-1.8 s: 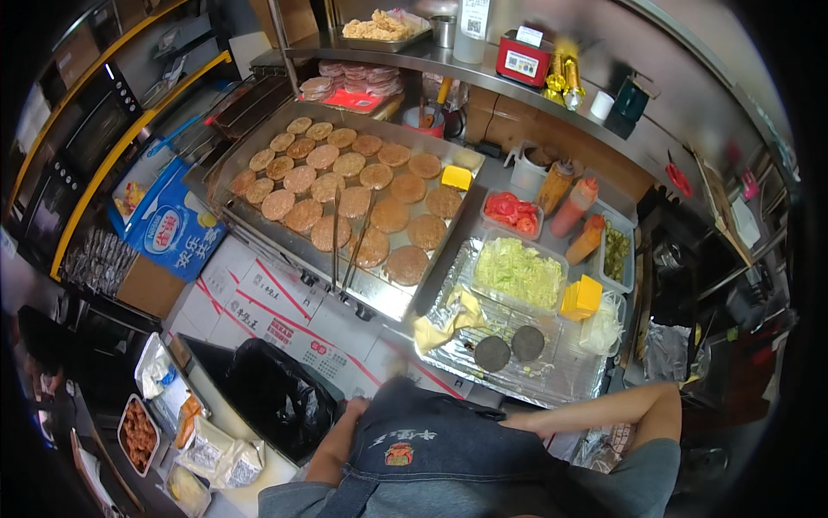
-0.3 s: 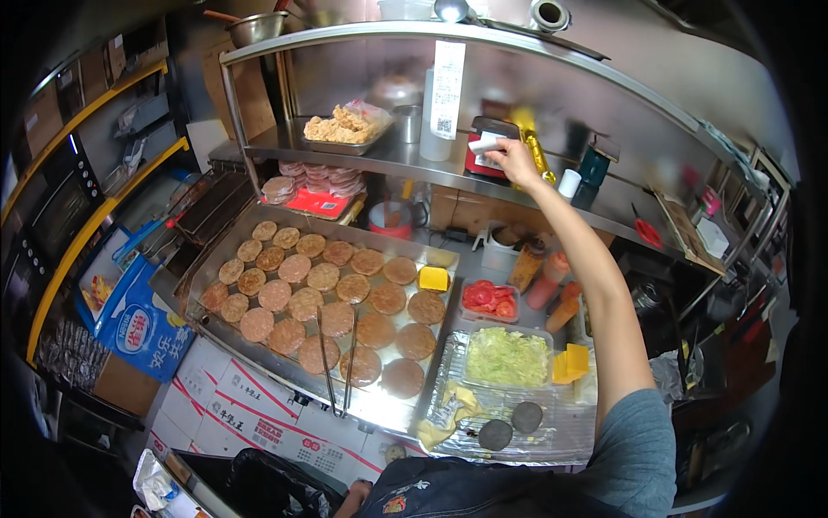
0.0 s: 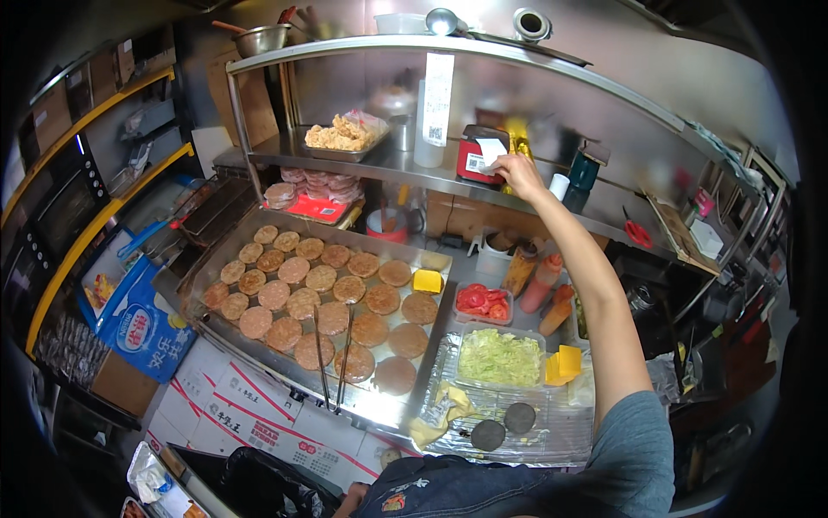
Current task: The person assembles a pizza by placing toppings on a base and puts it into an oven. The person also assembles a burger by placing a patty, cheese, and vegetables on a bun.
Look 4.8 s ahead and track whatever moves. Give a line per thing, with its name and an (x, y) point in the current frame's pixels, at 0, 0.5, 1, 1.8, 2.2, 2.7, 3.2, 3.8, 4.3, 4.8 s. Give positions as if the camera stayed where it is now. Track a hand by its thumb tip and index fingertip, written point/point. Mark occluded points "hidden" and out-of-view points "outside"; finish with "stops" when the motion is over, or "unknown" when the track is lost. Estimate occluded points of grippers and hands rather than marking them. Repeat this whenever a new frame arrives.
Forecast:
white order receipt: (492, 152) (504, 158) (472, 300) (461, 403) (467, 391) (508, 331) (568, 241) (611, 291) (485, 418) (497, 483)
left hand: (371, 487)/(369, 486) (367, 485)/(365, 488) (408, 434)/(411, 423) (450, 352)/(450, 351) (448, 349)/(474, 351) (431, 450)/(433, 444) (399, 485)/(398, 470) (410, 482)/(414, 468) (484, 411)/(472, 392) (490, 454)/(492, 451)
right hand: (496, 172)/(491, 169) (510, 180)/(502, 181) (469, 294)/(464, 288) (470, 437)/(462, 438) (475, 439)/(463, 437) (508, 384)/(499, 381) (547, 295)/(539, 293) (583, 345)/(576, 339) (505, 455)/(497, 457) (506, 480)/(491, 490)

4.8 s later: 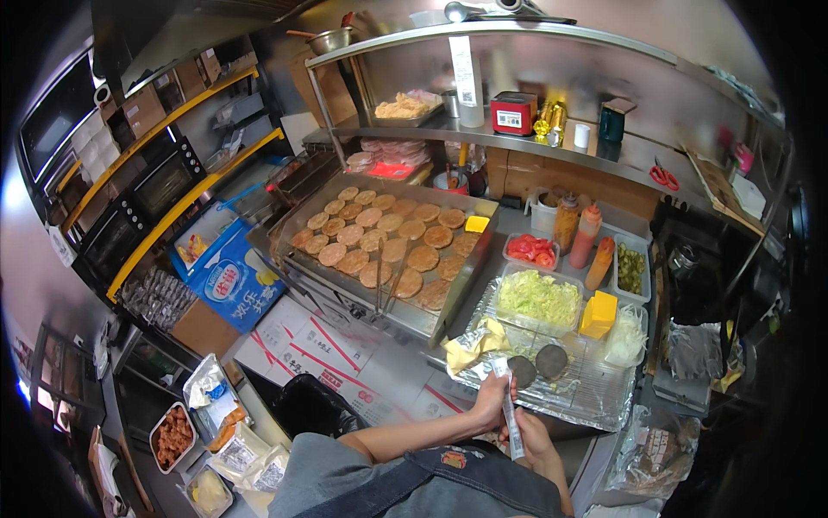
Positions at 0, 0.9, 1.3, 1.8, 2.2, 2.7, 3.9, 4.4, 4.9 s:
white order receipt: (508, 409) outside hidden hidden hidden hidden hidden hidden hidden
left hand: (508, 377)/(510, 375) outside outside outside outside outside/(452, 514) (407, 475)/(405, 472) (420, 457)/(416, 458) (437, 466)/(435, 469)
right hand: (519, 409)/(503, 419) outside unknown

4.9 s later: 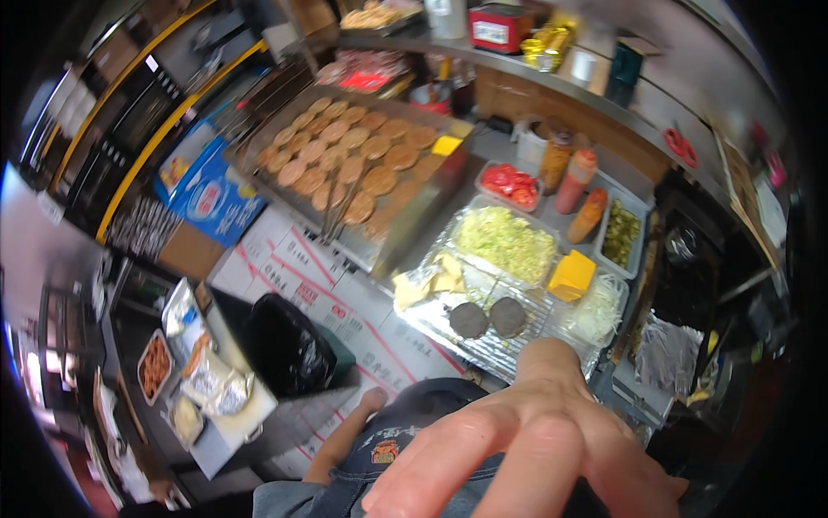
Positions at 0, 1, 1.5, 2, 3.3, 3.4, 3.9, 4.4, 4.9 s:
left hand: (388, 396)/(387, 398) (364, 448)/(368, 449) (426, 493)/(432, 496) (401, 495)/(406, 490) outside outside outside outside outside

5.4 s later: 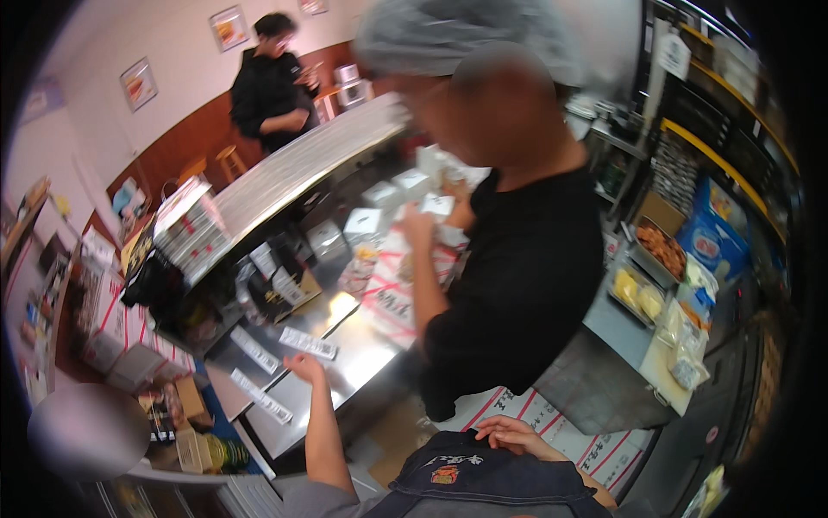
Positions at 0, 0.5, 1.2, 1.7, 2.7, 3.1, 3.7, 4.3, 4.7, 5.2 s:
left hand: (300, 353)/(284, 355) (481, 394)/(479, 390) (615, 445)/(611, 444) (630, 459)/(625, 457) (636, 469)/(630, 462) (649, 470)/(643, 467) (645, 464)/(640, 462) (647, 466)/(642, 464) (647, 465)/(642, 463) (629, 472)/(623, 468)
right hand: (499, 433)/(481, 425) (602, 430)/(594, 420) outside unknown

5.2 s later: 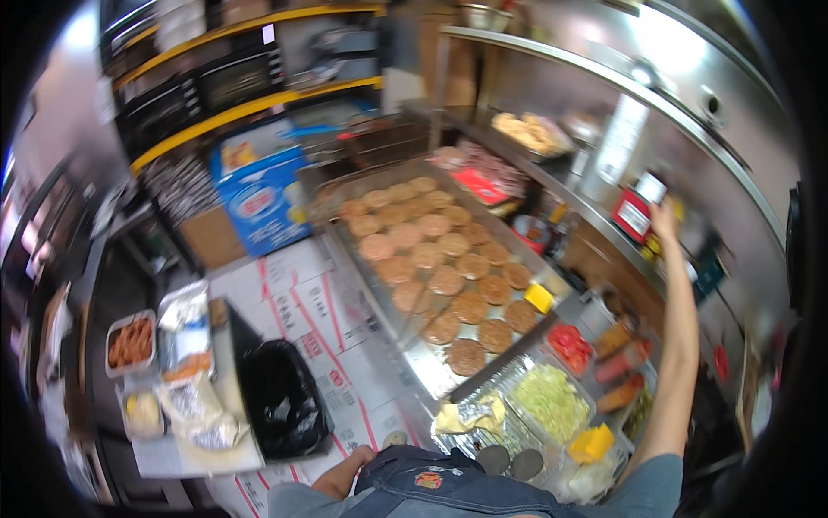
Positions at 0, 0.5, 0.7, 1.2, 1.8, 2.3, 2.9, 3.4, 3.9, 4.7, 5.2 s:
white order receipt: (649, 188) (651, 171) (656, 173) (642, 203) (642, 213) (650, 218) (645, 249) (525, 418) (573, 471) outside hidden
left hand: (382, 457)/(376, 456) (374, 463)/(371, 465) (377, 459)/(373, 460) (380, 454)/(375, 457) (381, 455)/(378, 456) (403, 428)/(406, 425) (457, 426)/(465, 422) (528, 397)/(536, 375) (586, 396)/(584, 411) unknown
right hand: (660, 199)/(671, 193) (651, 183)/(653, 178) (652, 185)/(652, 176) (653, 204)/(651, 199) (649, 229)/(648, 224) (640, 243)/(637, 237) (631, 235)/(629, 231) (509, 432)/(503, 415) (541, 506)/(542, 491) outside unknown

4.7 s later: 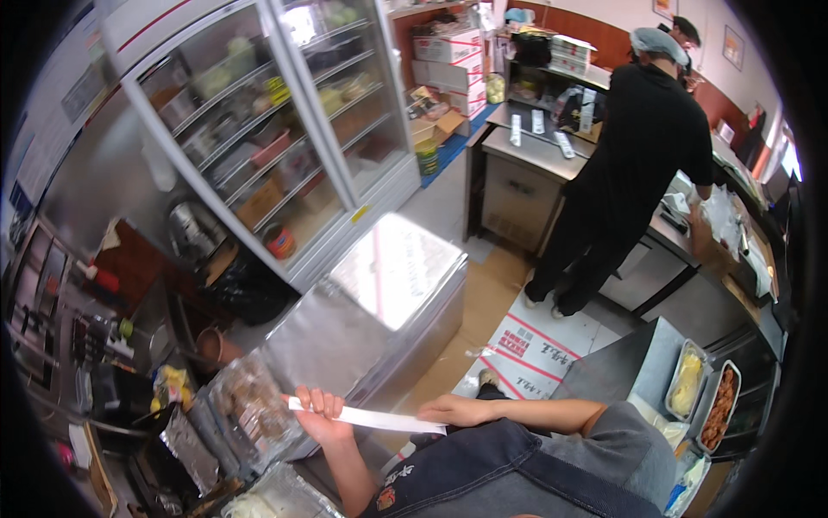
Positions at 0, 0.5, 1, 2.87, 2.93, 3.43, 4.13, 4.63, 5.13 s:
white order receipt: (369, 418) (509, 219) (547, 147) hidden hidden hidden hidden hidden hidden
glass refrigerator door: (347, 91) (347, 91) (347, 91) (420, 34) (425, 39) (437, 38) (418, 44) (382, 71) (363, 93)
pizza base in clear plastic bag: hidden hidden hidden (353, 70) (353, 70) (353, 73) (371, 58) (370, 78) (392, 155)
left hand: (284, 392)/(309, 407) (422, 236)/(422, 245) (417, 257)/(396, 256) (358, 99)/(357, 106) (353, 99)/(351, 108) (341, 95)/(344, 97) (357, 102)/(360, 105) (348, 144)/(352, 141) (410, 235)/(399, 242)
right hand: (420, 416)/(420, 422) (537, 248)/(536, 255) (548, 169)/(550, 177) (415, 76)/(411, 69) (420, 71)/(419, 63) (449, 66)/(449, 62) (450, 65)/(451, 56) (386, 106)/(375, 97) (391, 196)/(380, 211)

